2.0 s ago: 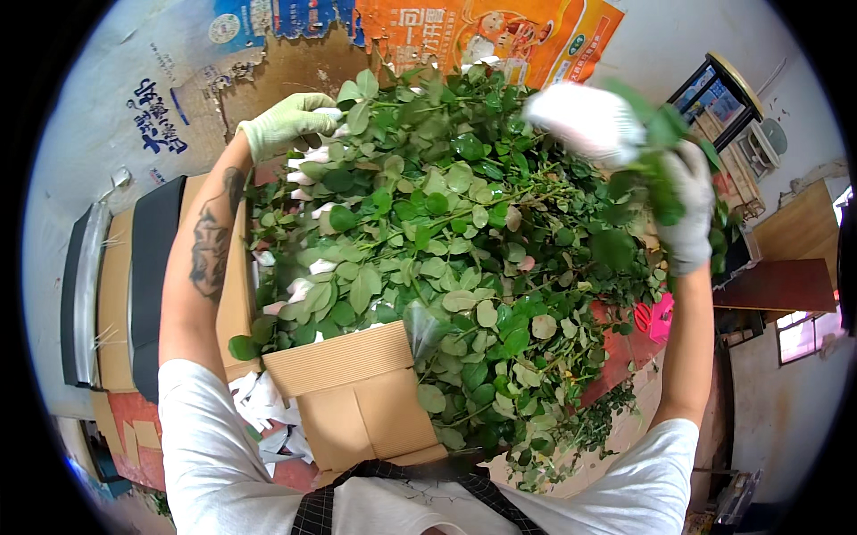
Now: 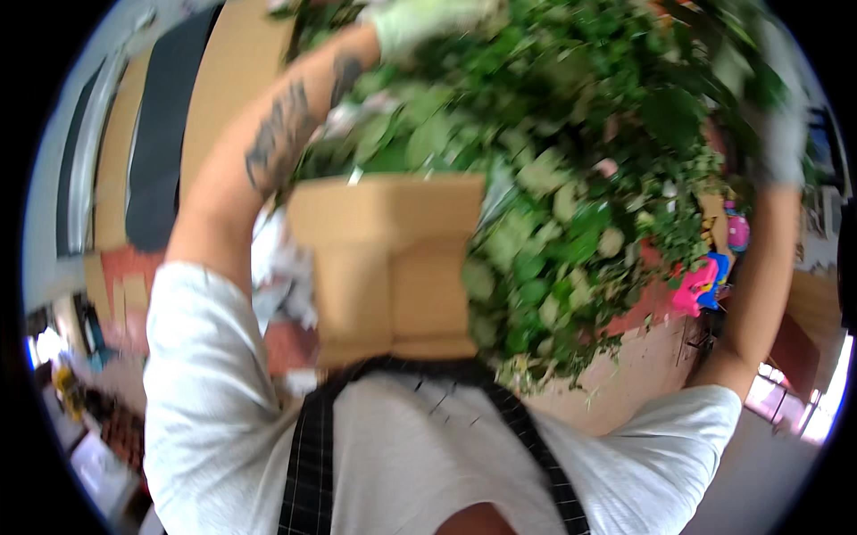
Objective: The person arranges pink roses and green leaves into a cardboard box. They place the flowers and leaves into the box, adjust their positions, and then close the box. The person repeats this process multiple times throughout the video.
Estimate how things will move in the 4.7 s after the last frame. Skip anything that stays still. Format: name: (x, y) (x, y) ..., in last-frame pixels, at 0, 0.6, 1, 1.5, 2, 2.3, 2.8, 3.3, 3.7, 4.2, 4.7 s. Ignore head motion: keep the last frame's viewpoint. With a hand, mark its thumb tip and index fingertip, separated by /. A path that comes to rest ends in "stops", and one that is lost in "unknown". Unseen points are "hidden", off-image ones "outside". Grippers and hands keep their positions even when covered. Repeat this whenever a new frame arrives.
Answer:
pink rose with leafy stem: hidden (385, 330) (361, 318) (363, 316) (354, 324) (359, 318) (354, 326) stops
pink rose with leafy stem: (737, 74) (388, 292) (369, 300) (369, 300) (369, 304) (369, 296) (366, 302) (362, 291) (355, 301) (359, 304) (364, 295)
pink rose with leafy stem: (730, 47) (376, 259) (362, 276) (362, 276) (362, 276) (362, 276) (362, 276) (362, 276) (362, 276) (359, 279) (367, 272)
white net bud sleeve: hidden hidden (345, 332) (347, 320) (236, 279) (236, 279) (236, 279) (236, 279) (236, 279) (236, 279) hidden
white net bud sleeve: hidden (386, 293) (367, 300) (367, 300) (366, 305) (365, 298) (357, 308) (302, 305) hidden hidden hidden
white net bud sleeve: hidden (371, 261) (357, 277) (357, 277) (357, 277) (357, 277) (357, 277) (357, 277) (357, 277) (354, 280) (311, 252)
left hand: (488, 57)/(506, 63) (336, 338)/(345, 315) (333, 320)/(335, 295) (325, 325)/(326, 310) (359, 366)/(361, 346) (362, 361)/(364, 350) (339, 314)/(343, 293) (309, 336)/(314, 313) (364, 365)/(363, 326) (368, 363)/(369, 332) (283, 268)/(284, 251)
right hand: (710, 44)/(705, 28) (469, 316)/(443, 279) (400, 335)/(394, 321) (403, 328)/(386, 315) (405, 319)/(397, 299) (394, 308)/(384, 286) (409, 316)/(383, 285) (405, 310)/(382, 282) (402, 317)/(373, 291) (404, 292)/(386, 269) (406, 288)/(394, 271)

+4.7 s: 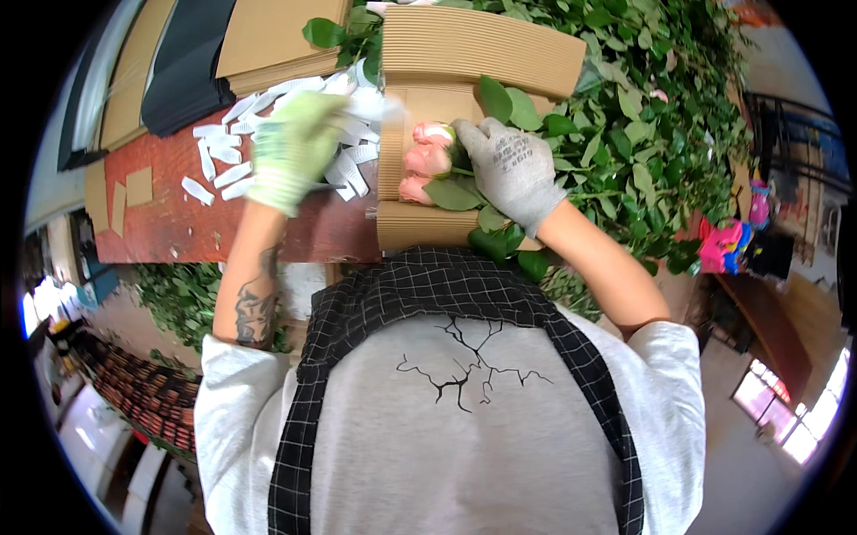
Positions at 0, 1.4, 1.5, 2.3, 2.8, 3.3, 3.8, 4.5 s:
left hand: (337, 120)/(342, 102) (431, 194)/(428, 165) (432, 194)/(427, 166) (431, 187)/(429, 161) (426, 185)/(433, 154) (429, 183)/(432, 156) (431, 177)/(437, 149) (434, 179)/(443, 148)
right hand: (476, 155)/(465, 135) outside outside outside outside outside unknown

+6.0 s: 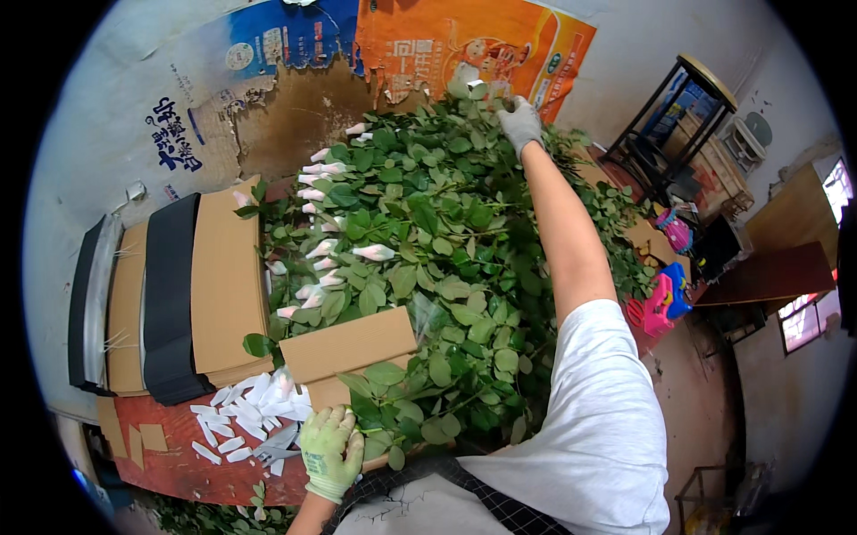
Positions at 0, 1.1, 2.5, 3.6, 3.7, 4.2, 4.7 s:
pink rose with leafy stem: (489, 96) (595, 73) (762, 223) (361, 389) (344, 389) (343, 394) (341, 396)
white net bud sleeve: hidden hidden hidden (362, 385) (346, 384) (346, 390) (342, 393)
left hand: (356, 438)/(351, 421) (355, 442)/(350, 419) (378, 277)/(415, 235) (373, 442)/(358, 414) (376, 447)/(362, 416) (379, 451)/(364, 421) (334, 401)/(330, 387)
right hand: (498, 110)/(508, 101) (592, 50)/(597, 47) (782, 210)/(791, 192) (488, 351)/(446, 347) (465, 355)/(430, 350) (376, 390)/(367, 379) (372, 389)/(359, 379)

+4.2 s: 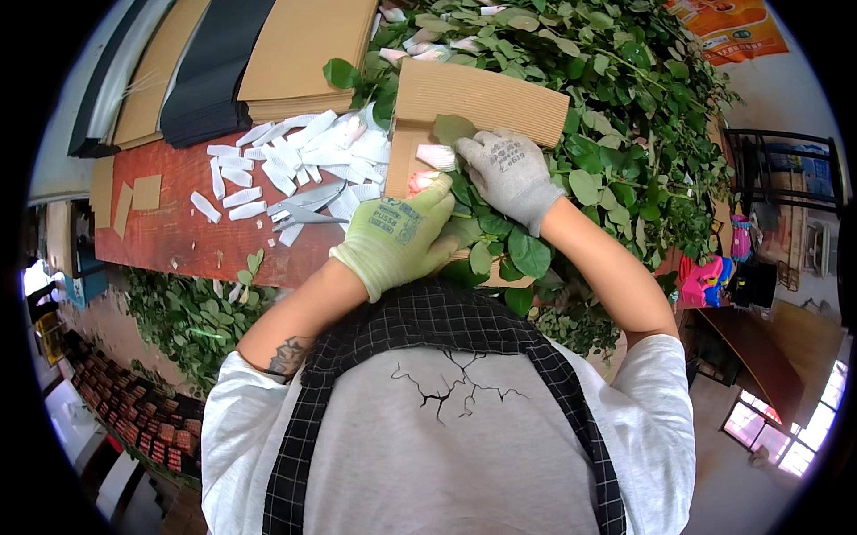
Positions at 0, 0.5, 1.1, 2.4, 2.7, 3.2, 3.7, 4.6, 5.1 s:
pink rose with leafy stem: (438, 156) (435, 158) (434, 158) (417, 159) stops
left hand: (452, 243)/(445, 201) (417, 163)/(418, 145) (397, 155)/(392, 147) (440, 231)/(432, 171) (434, 240)/(426, 187) (432, 241)/(429, 187) (432, 239)/(432, 184) (441, 223)/(434, 168) (434, 225)/(432, 173)
right hand: (474, 172)/(468, 155) (467, 169)/(457, 151) (469, 165)/(462, 157) (598, 3)/outside outside outside outside unknown

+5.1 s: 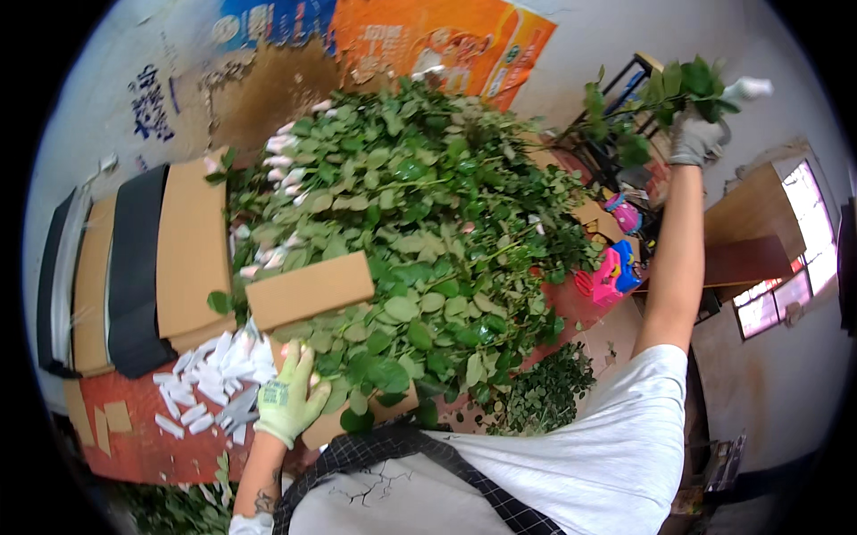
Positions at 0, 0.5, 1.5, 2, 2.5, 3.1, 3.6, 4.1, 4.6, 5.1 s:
leafy rose in white net sleeve: (723, 91) (325, 241) (329, 262) (329, 262) hidden hidden hidden hidden hidden hidden
pink rose with leafy stem: (323, 106) (323, 106) (306, 109) (671, 76) (702, 163) (627, 125) (693, 174) (711, 189) (740, 277) (608, 157)
white net bud sleeve: hidden (312, 105) (299, 109) (700, 86) (721, 192) (651, 152) (715, 194) (733, 213) (758, 325) (596, 152)
left hand: (324, 390)/(307, 354) (333, 389)/(315, 351) (336, 397)/(313, 362) (327, 389)/(307, 353) (336, 383)/(319, 347) (330, 381)/(311, 348) (314, 349)/(304, 306) (451, 145)/(451, 122) (448, 103)/(453, 86) (378, 233)/(362, 232)
right hand: (680, 93)/(688, 89) (378, 156)/(363, 150) (338, 118)/(324, 114) (658, 64)/(666, 67) (692, 140)/(682, 133) (624, 118)/(619, 112) (681, 164)/(682, 159) (708, 190)/(709, 183) (753, 301)/(754, 294) (645, 196)/(644, 164)

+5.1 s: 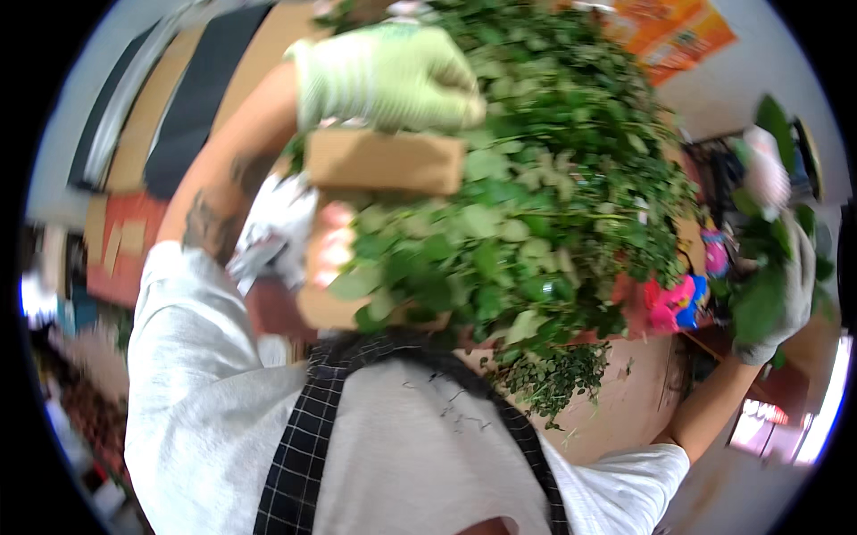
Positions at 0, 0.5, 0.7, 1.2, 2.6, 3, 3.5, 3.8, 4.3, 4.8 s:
pink rose with leafy stem: (766, 181) (357, 203) (342, 208) (327, 202) (333, 204) (337, 199) (329, 206) stops
white net bud sleeve: (763, 167) (356, 203) (341, 209) (322, 203) hidden hidden hidden hidden hidden hidden
left hand: (474, 122)/(453, 116) (366, 274)/(353, 236) (364, 278)/(351, 234) (360, 282)/(352, 241) (251, 228)/(251, 216) (331, 248)/(340, 226) (298, 270)/(286, 230) (275, 254)/(267, 231) (319, 267)/(315, 238) (328, 255)/(336, 239)
right hand: (776, 247)/(791, 214) (433, 211)/(414, 194) (390, 218)/(373, 191) (360, 213)/(343, 199) (366, 210)/(361, 198) (372, 202)/(361, 192) (377, 294)/(378, 284) (401, 292)/(404, 284) (401, 292)/(404, 287) (408, 295)/(404, 287)

